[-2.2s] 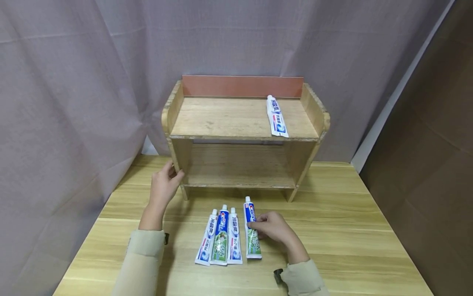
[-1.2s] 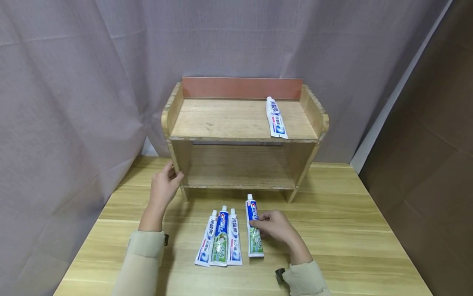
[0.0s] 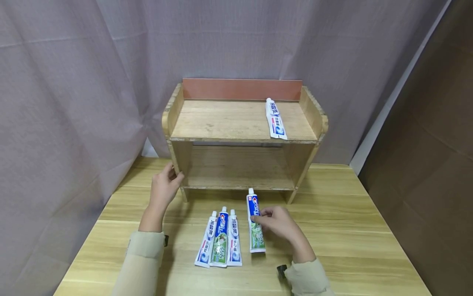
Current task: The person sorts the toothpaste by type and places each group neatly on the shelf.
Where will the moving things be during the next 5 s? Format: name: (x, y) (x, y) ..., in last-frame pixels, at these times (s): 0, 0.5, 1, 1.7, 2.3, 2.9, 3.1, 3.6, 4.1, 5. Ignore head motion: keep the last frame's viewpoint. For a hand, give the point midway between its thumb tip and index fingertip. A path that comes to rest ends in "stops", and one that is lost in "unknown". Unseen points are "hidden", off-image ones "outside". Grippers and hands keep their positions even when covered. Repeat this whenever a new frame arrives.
blue and green toothpaste tube: (255, 222) (255, 217) (256, 213) (256, 208) (256, 206) (256, 200) (256, 199) (255, 196) (256, 194) (258, 189)
right hand: (262, 219) (262, 215) (263, 210) (264, 206) (263, 203) (264, 198) (263, 197) (262, 194) (263, 192) (266, 186)

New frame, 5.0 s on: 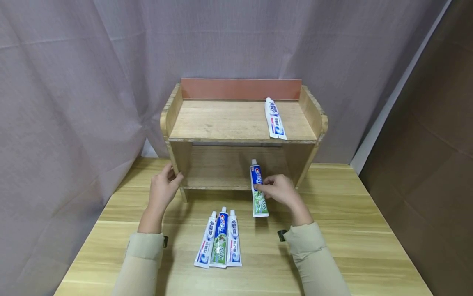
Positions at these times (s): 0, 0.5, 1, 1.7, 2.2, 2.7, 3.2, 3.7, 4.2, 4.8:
blue and green toothpaste tube: (258, 189) (259, 187) (259, 185) (260, 177) (263, 171) stops
right hand: (266, 187) (267, 184) (267, 183) (268, 175) (270, 171) (273, 168) stops

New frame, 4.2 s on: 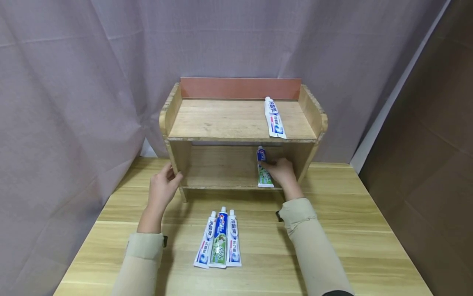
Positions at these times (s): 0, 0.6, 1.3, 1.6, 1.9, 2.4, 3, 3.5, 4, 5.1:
right hand: (272, 167) (273, 167) (271, 165) (271, 164) (272, 164) (274, 165) (277, 170) (279, 173) (280, 175) (283, 184)

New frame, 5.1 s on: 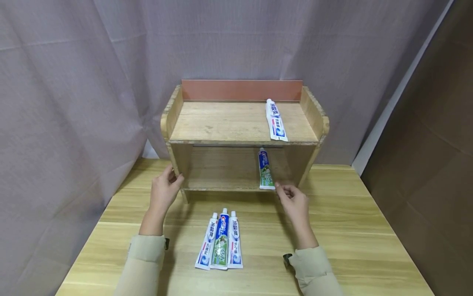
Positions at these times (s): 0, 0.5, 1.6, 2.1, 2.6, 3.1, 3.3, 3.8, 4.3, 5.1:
right hand: (284, 186) (281, 192) (275, 196) (273, 197) (267, 201) (257, 206) (250, 211) (243, 222) (242, 232) (243, 234)

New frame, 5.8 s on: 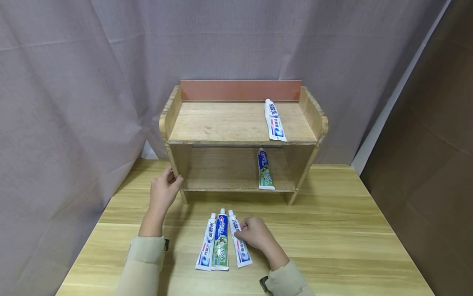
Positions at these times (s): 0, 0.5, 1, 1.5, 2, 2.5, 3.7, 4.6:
white toothpaste tube: (239, 239) (240, 236) (240, 235) (240, 233) (240, 230) (241, 230) (242, 228) (243, 223)
right hand: (245, 233) (246, 228) (247, 227) (247, 225) (247, 223) (249, 222) (250, 220) (250, 216)

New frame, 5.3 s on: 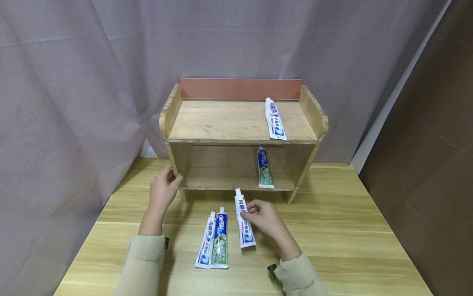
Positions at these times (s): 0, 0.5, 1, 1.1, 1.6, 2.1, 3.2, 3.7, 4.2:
white toothpaste tube: (244, 219) (245, 217) (245, 216) (245, 215) (244, 214) (245, 213) (243, 209) (242, 203) (241, 198)
right hand: (251, 212) (252, 210) (252, 208) (252, 208) (252, 207) (252, 206) (251, 202) (250, 197) (249, 192)

